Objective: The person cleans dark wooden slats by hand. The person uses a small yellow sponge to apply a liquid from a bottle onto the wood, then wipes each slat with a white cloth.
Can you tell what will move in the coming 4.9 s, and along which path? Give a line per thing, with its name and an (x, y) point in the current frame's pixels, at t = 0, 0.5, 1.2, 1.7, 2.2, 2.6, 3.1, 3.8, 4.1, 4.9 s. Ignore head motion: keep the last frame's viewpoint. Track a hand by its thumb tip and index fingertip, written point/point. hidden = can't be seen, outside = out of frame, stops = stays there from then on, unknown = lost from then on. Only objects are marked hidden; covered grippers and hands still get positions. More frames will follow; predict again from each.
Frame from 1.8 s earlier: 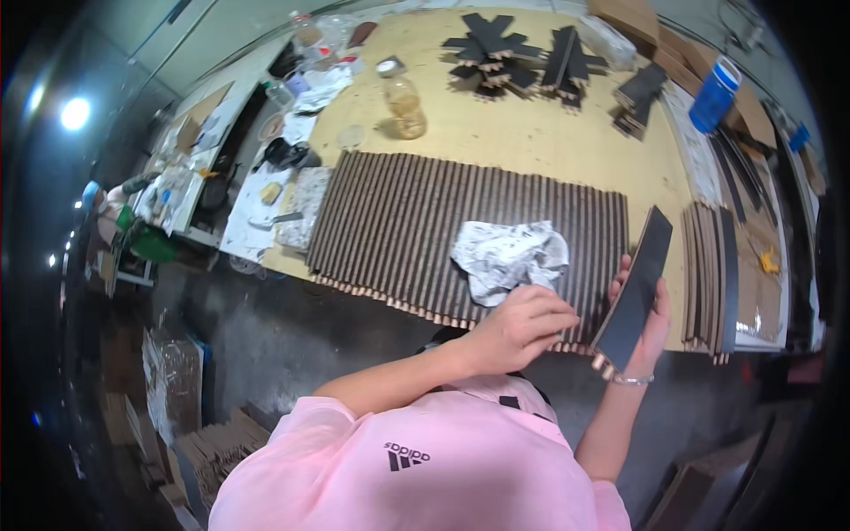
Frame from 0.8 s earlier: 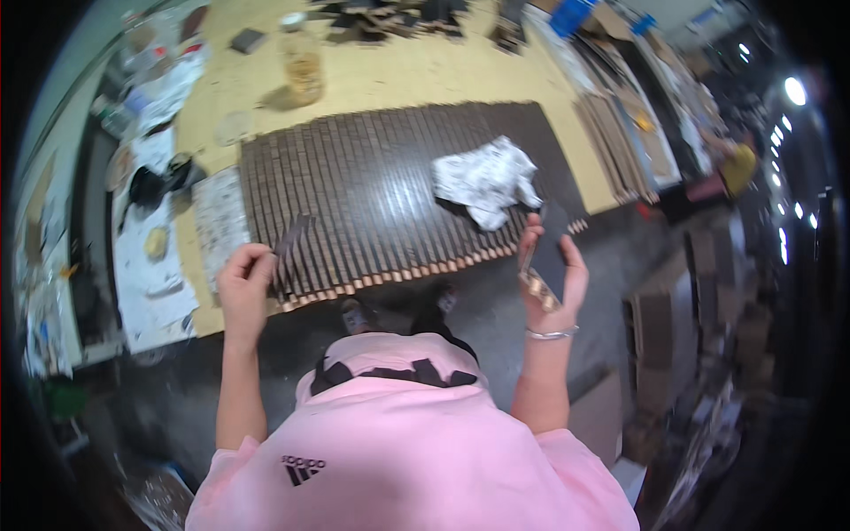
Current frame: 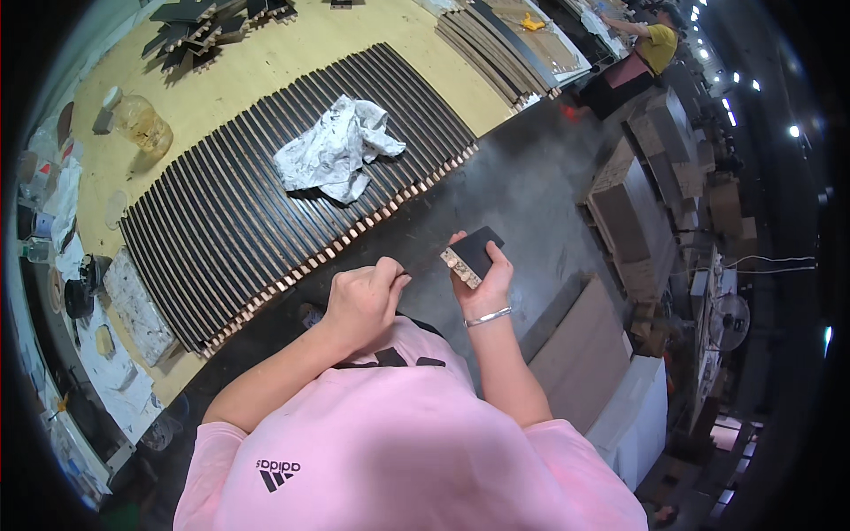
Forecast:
dark wooden slat with dowels: (473, 255) (477, 261) (483, 264) (477, 255) (475, 247) (473, 240) (474, 238) (474, 243) (474, 246) (466, 219)
small thin brown scraper strip: (405, 276) (450, 254) (467, 296) (466, 272) (469, 278) (457, 269) (457, 264) (450, 257) (449, 264) (444, 242)
left hand: (401, 280)/(397, 278) (428, 277)/(417, 278) (447, 299)/(438, 305) (439, 293)/(433, 294) (441, 297)/(438, 295) (440, 289)/(434, 287) (442, 288)/(430, 290) (431, 281)/(421, 280) (431, 283)/(420, 284) (379, 254)/(382, 261)
right hand: (489, 241)/(467, 233) (493, 245)/(476, 240) (499, 252)/(480, 246) (495, 241)/(477, 236) (494, 232)/(474, 227) (491, 228)/(469, 219) (493, 225)/(470, 215) (492, 227)/(471, 222) (492, 233)/(470, 222) (462, 227)/(454, 208)

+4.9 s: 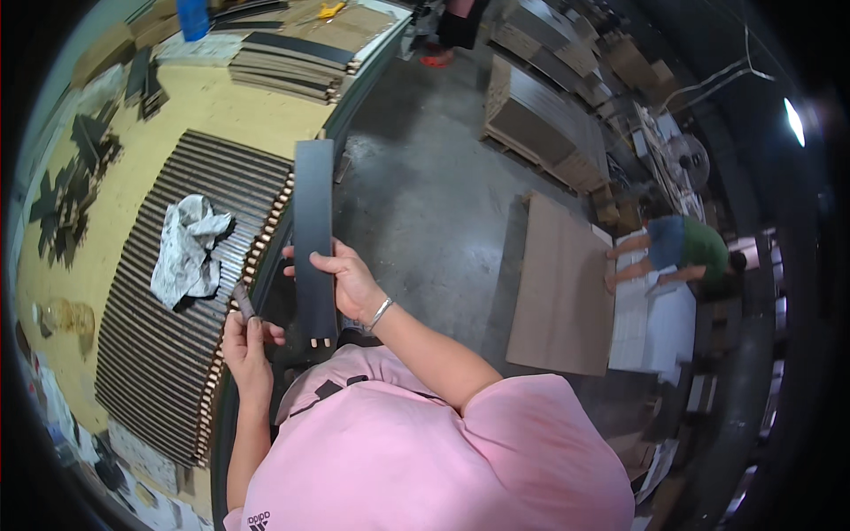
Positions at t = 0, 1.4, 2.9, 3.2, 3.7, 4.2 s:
dark wooden slat with dowels: (315, 242) (355, 274) (372, 234) (364, 229) (344, 237) (273, 264)
small thin brown scraper strip: (244, 303) (289, 293) (331, 288) (283, 284) (183, 295) (142, 454)
left hand: (255, 319)/(262, 323) (287, 312)/(280, 317) (331, 310)/(323, 315) (290, 304)/(294, 306) (193, 314)/(201, 314) (153, 462)/(147, 461)
right hand: (311, 253)/(300, 237) (397, 202)/(400, 219) (366, 249)/(356, 237) (365, 240)/(357, 233) (348, 234)/(340, 234) (275, 264)/(265, 258)

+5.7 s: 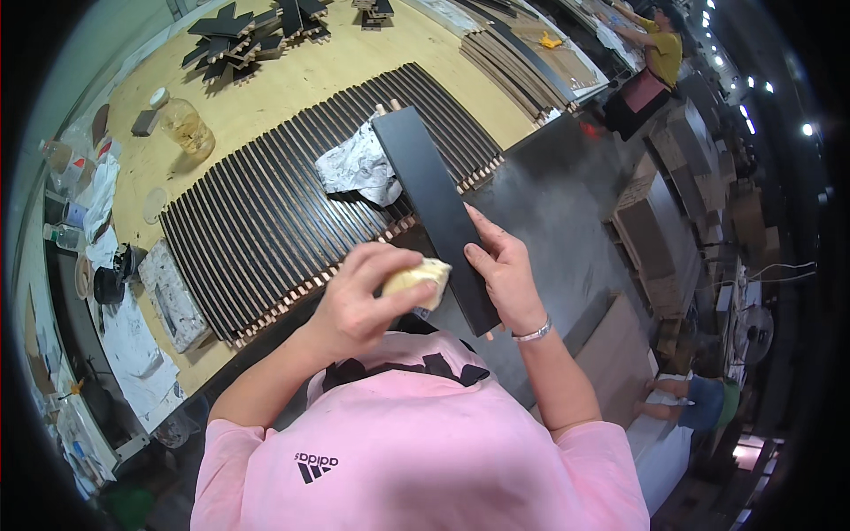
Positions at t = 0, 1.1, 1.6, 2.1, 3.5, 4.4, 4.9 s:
dark wooden slat with dowels: (436, 216) (450, 259) (450, 231) (454, 198) (439, 238) (442, 240) (444, 228)
small yellow sponge: (417, 283) (355, 195) (415, 229) (456, 287) (334, 156) (378, 255) (399, 250)
left hand: (403, 301)/(433, 287) (351, 214)/(371, 189) (404, 253)/(431, 230) (444, 309)/(474, 295) (331, 176)/(344, 149) (364, 281)/(369, 215) (384, 267)/(389, 212)
right hand: (466, 249)/(462, 206) (487, 292)/(477, 249) (482, 264)/(475, 224) (479, 225)/(476, 190) (475, 274)/(468, 229) (476, 276)/(472, 246) (519, 260)/(512, 250)

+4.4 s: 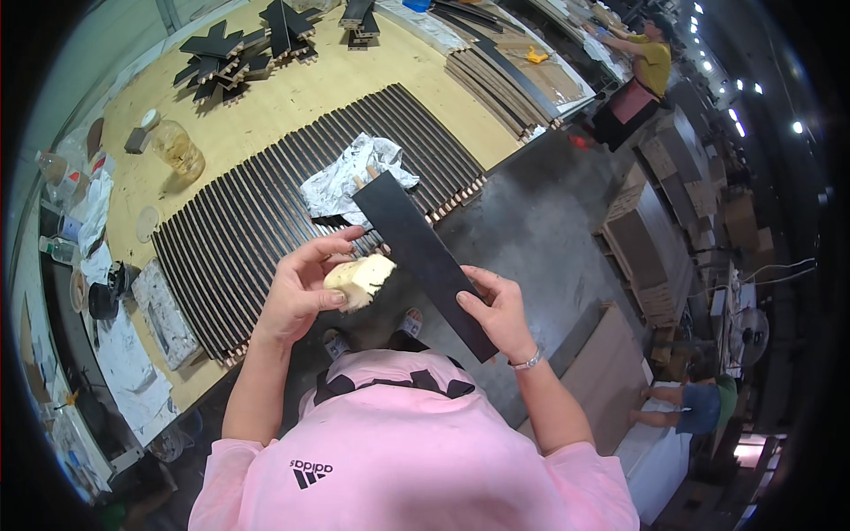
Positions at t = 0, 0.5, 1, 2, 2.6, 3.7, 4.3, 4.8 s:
dark wooden slat with dowels: (425, 263) (424, 253) (483, 235) (479, 293) (480, 277) (485, 225) (474, 234) (492, 226)
small yellow sponge: (360, 280) (381, 274) (438, 322) (434, 279) (452, 324) (441, 313) (441, 298) (419, 309)
left hand: (346, 305)/(352, 241) (366, 292)/(372, 236) (420, 338)/(434, 288) (417, 295)/(456, 282) (438, 337)/(473, 331) (422, 318)/(457, 307) (422, 309)/(458, 296) (414, 332)/(434, 298)
right hand: (459, 298)/(455, 268) (499, 283)/(492, 274) (492, 235)/(493, 216) (487, 296)/(479, 263) (484, 277)/(476, 245) (488, 209)/(485, 188) (477, 215)/(467, 204) (500, 212)/(499, 192)

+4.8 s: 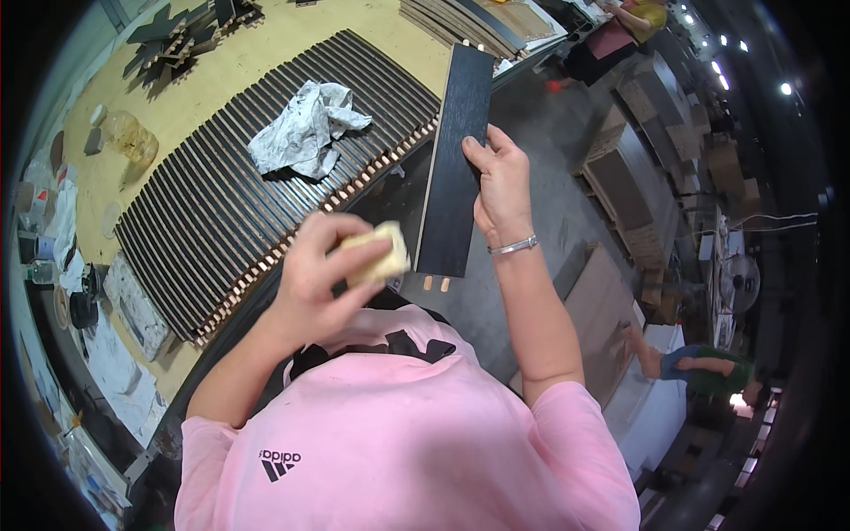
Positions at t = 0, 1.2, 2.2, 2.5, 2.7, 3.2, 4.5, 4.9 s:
dark wooden slat with dowels: (454, 159) (450, 170) (386, 170) (374, 178) (369, 192) (383, 214) (392, 228) (397, 216)
small yellow sponge: (375, 255) (344, 240) (346, 208) (348, 204) (351, 226) (274, 159) (263, 129) (364, 232)
left hand: (374, 281)/(389, 240) (343, 271)/(344, 225) (346, 244)/(376, 217) (339, 231)/(364, 204) (337, 240)/(366, 217) (259, 177)/(273, 145) (261, 148)/(264, 114) (336, 234)/(366, 196)
right hand: (461, 142)/(460, 123) (442, 203)/(442, 176) (409, 205)/(406, 161) (405, 215)/(401, 170) (413, 240)/(401, 189) (429, 257)/(414, 212) (423, 262)/(380, 264) (420, 255)/(371, 260)

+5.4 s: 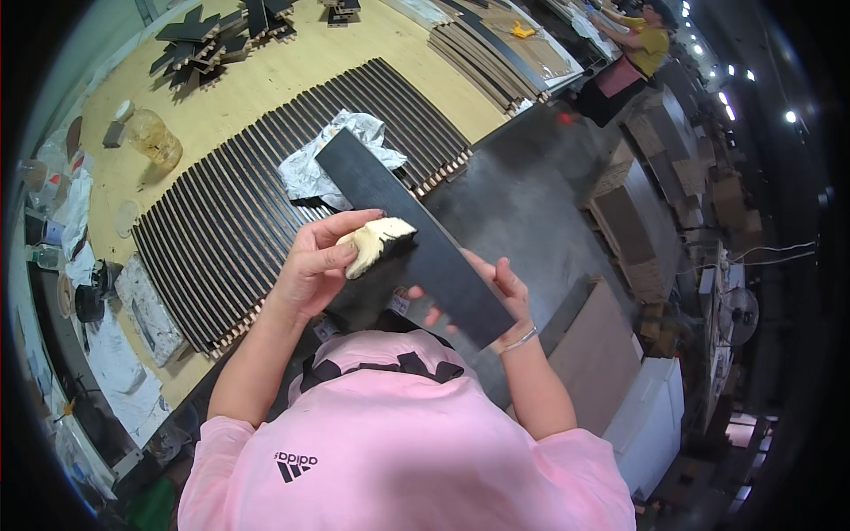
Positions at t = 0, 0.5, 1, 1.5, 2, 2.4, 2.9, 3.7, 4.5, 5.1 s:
dark wooden slat with dowels: (414, 236) (476, 222) (492, 234) (470, 222) (448, 233) (445, 243) (453, 238) (485, 193) (494, 214) (502, 214)
small yellow sponge: (376, 246) (430, 320) (374, 267) (428, 313) (439, 326) (420, 271) (409, 234) (440, 336) (389, 277) (342, 245)
left hand: (355, 252)/(377, 215) (399, 318)/(432, 289) (352, 286)/(367, 238) (407, 336)/(441, 310) (416, 328)/(447, 310) (388, 274)/(425, 257) (390, 256)/(420, 233) (417, 351)/(451, 331) (386, 308)/(395, 277) (341, 274)/(340, 238)
right hand: (487, 270)/(426, 253) (504, 215)/(496, 199) (498, 205)/(493, 187) (467, 203)/(468, 163) (444, 221)/(440, 176) (446, 242)/(436, 193) (449, 232)/(441, 185) (486, 172)/(488, 150) (510, 206)/(517, 196) (510, 207)/(523, 199)

